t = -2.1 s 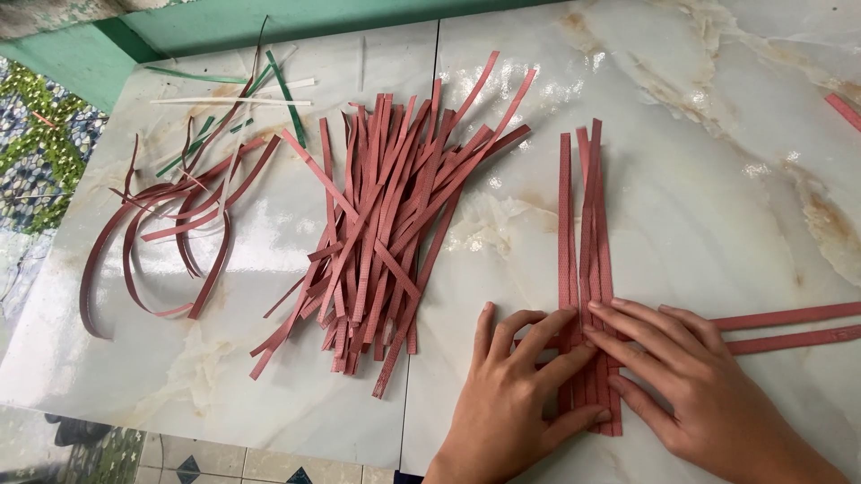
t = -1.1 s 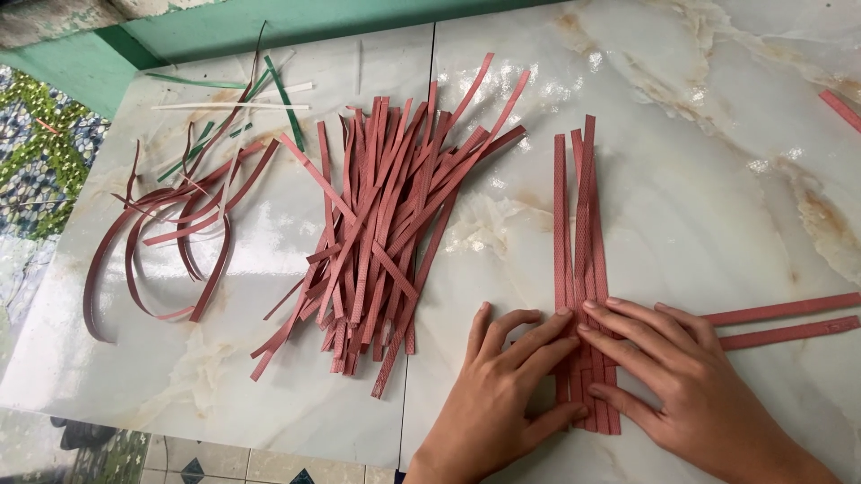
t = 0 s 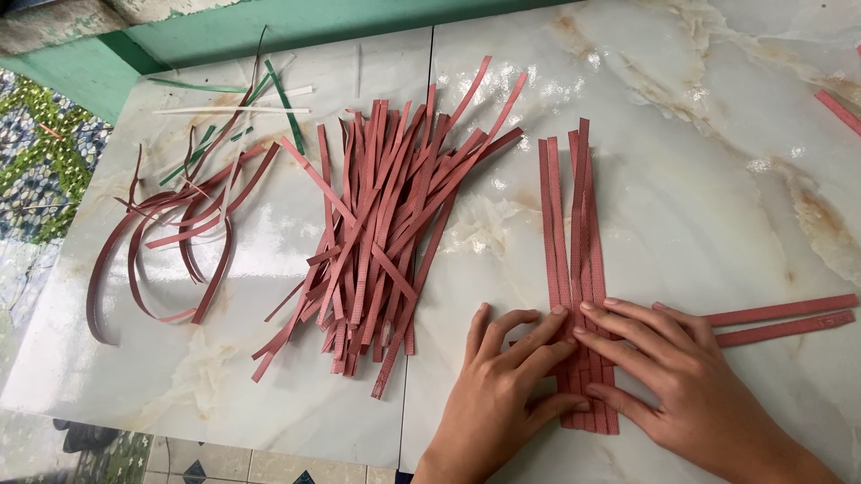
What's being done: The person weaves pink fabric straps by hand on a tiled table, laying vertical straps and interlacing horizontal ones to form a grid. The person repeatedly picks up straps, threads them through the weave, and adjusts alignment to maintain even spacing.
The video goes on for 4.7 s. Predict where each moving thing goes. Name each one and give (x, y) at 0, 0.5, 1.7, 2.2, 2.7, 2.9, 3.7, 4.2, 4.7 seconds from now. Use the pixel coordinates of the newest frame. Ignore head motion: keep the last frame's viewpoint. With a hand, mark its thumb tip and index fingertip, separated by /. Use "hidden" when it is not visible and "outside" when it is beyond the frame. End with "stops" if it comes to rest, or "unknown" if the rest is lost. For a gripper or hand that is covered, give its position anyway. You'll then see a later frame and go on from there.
left hand: (586, 396)/(572, 342) (575, 390)/(568, 347) (543, 382)/(570, 345) (543, 382)/(571, 344) (534, 375)/(573, 344) (562, 387)/(570, 344) (577, 393)/(561, 312) (576, 394)/(559, 305) (449, 362)/(461, 341)
right hand: (594, 388)/(574, 330) (598, 385)/(573, 328) (625, 365)/(575, 328) (626, 364)/(577, 327) (626, 366)/(575, 331) (629, 368)/(575, 330) (596, 380)/(577, 331) (605, 374)/(597, 323) (739, 332)/(728, 307)

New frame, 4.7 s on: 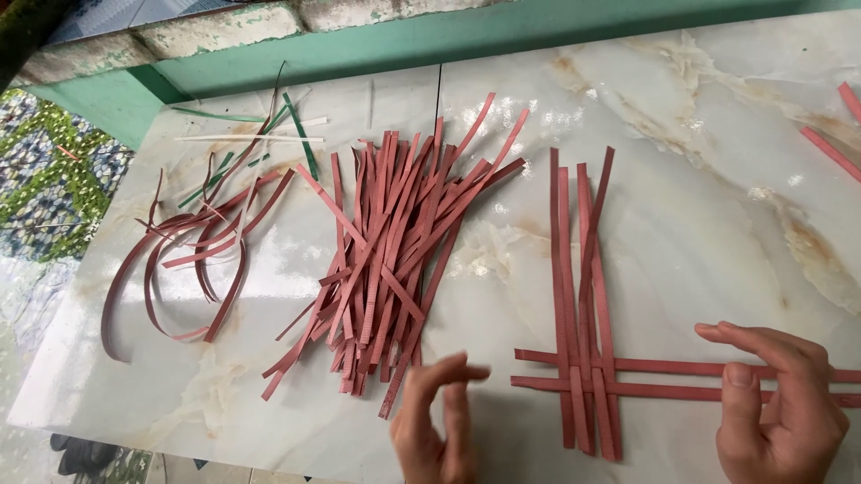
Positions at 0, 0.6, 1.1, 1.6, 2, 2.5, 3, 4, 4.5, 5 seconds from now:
woven pink strap grid: (585, 347) (585, 347) (585, 347) (585, 347) (585, 347) (585, 347) (584, 328) stops
pink fabric strap: (361, 242) (361, 242) (359, 247) (301, 282) (620, 341) (655, 368) (759, 311) (720, 330) (716, 321) (732, 304)
left hand: (459, 381)/(470, 361) (420, 331)/(381, 309) (429, 329)/(414, 283) (299, 344)/(299, 321) (509, 432)/(515, 421) (567, 356)/(611, 371) (605, 356)/(599, 337) (604, 358)/(602, 355) stops

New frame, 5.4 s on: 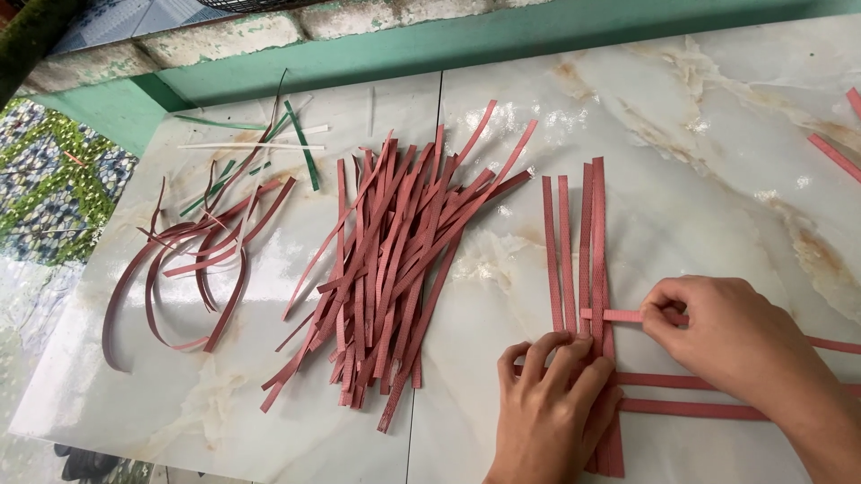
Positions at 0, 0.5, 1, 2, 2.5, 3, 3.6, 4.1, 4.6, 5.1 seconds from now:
pink fabric strap: (727, 328) (710, 314) (700, 308) (698, 347) (711, 347) (709, 355) (713, 363) (705, 356) stops
left hand: (609, 375)/(605, 368) (606, 373)/(606, 366) (602, 372)/(604, 368) (626, 390)/(585, 321) (627, 390)/(567, 312) (624, 390)/(567, 311) (634, 417)/(553, 318) (571, 417)/(564, 341) (569, 399)/(564, 350) (579, 406)/(571, 343)
right hand: (654, 313)/(654, 339) (648, 290)/(655, 322) (626, 287)/(625, 313) (655, 364)/(660, 284) (648, 356)/(631, 298) (649, 401)/(638, 320) (656, 412)/(653, 339) (638, 417)/(641, 324) (642, 410)/(637, 325) (640, 406)/(629, 329)

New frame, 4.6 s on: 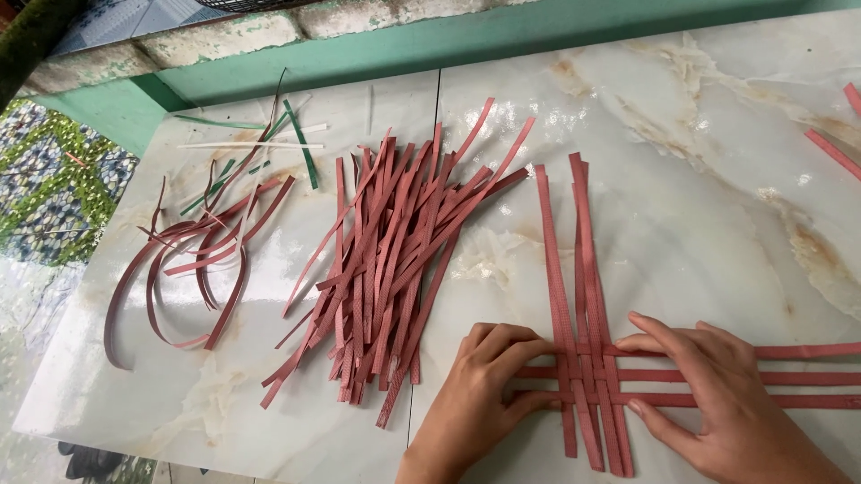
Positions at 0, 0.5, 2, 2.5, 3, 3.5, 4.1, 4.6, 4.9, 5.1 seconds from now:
woven pink strap grid: (585, 352) (583, 349) (579, 344) (581, 342) (587, 334) (587, 332) stops
pink fabric strap: (697, 351) (697, 353) (699, 351) (694, 341) (675, 343) (667, 340) (664, 341) (666, 340) (673, 343) (673, 342)
long pink fabric strap: (461, 216) (461, 216) (461, 216) (461, 216) (461, 216) (461, 216) (461, 216) (470, 218) (475, 227) (480, 227)
left hand: (562, 396)/(558, 347) (572, 402)/(565, 340) (580, 413)/(574, 334) (556, 396)/(555, 321) (551, 387)/(550, 324) (431, 362)/(421, 343) (384, 361)/(382, 360) (389, 295)/(377, 299) (377, 294)/(375, 307) (337, 296)/(344, 323)
right hand: (636, 406)/(631, 322) (634, 402)/(623, 325) (615, 396)/(616, 322) (632, 395)/(624, 339) (625, 394)/(630, 322) (639, 386)/(652, 338) (647, 379)/(658, 341) (655, 379)/(661, 334) (655, 377)/(668, 337) (654, 376)/(670, 336)

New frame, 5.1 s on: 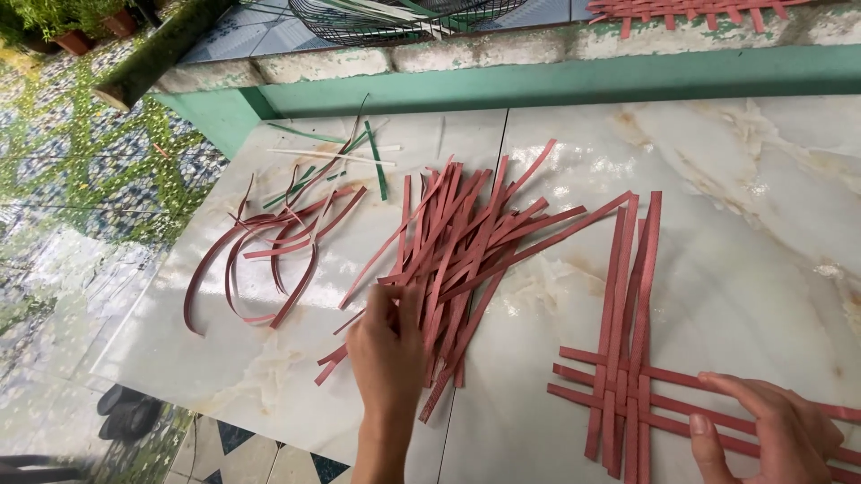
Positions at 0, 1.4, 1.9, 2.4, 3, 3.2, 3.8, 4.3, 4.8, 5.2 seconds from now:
pink fabric strap: (408, 276) hidden outside (775, 316) (775, 309) (774, 313) (775, 322) (770, 322) (764, 314) (762, 327)

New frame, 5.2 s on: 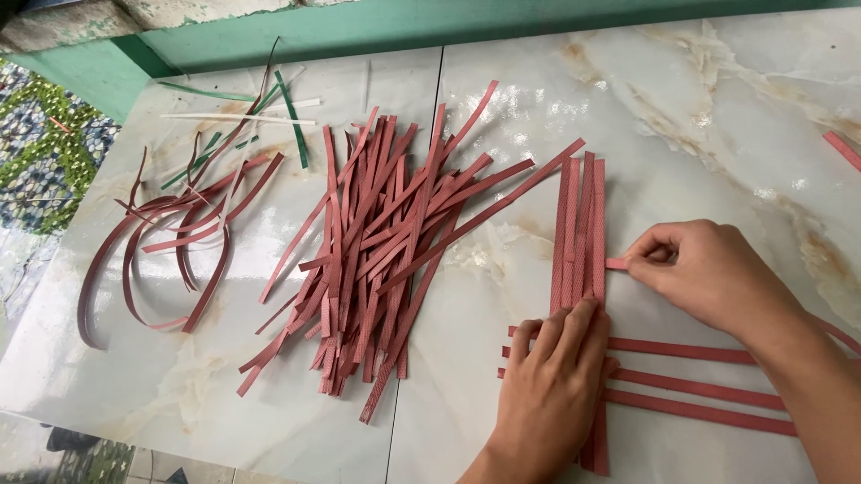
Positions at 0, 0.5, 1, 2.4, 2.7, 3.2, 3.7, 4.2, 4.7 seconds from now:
pink fabric strap: (686, 351) (686, 351) (686, 351) (686, 351) (686, 351) (686, 351) (689, 356) (689, 355) (696, 368)
pink fabric strap: (727, 285) (717, 262) (710, 267) (705, 324) (696, 324) (698, 326) (694, 324) (695, 331) (703, 347)
left hand: (608, 354)/(601, 317) (610, 357)/(602, 317) (609, 355)/(602, 314) (595, 358)/(549, 284) (539, 396)/(533, 275) (536, 390)/(543, 296) (541, 388)/(548, 341) stops
right hand: (638, 266)/(629, 278) (644, 245)/(636, 261) (612, 258)/(607, 264) (633, 372)/(640, 284) (640, 410)/(636, 285) (639, 408)/(639, 291) (645, 405)/(627, 345) (639, 403)/(632, 342) (641, 404)/(637, 357)

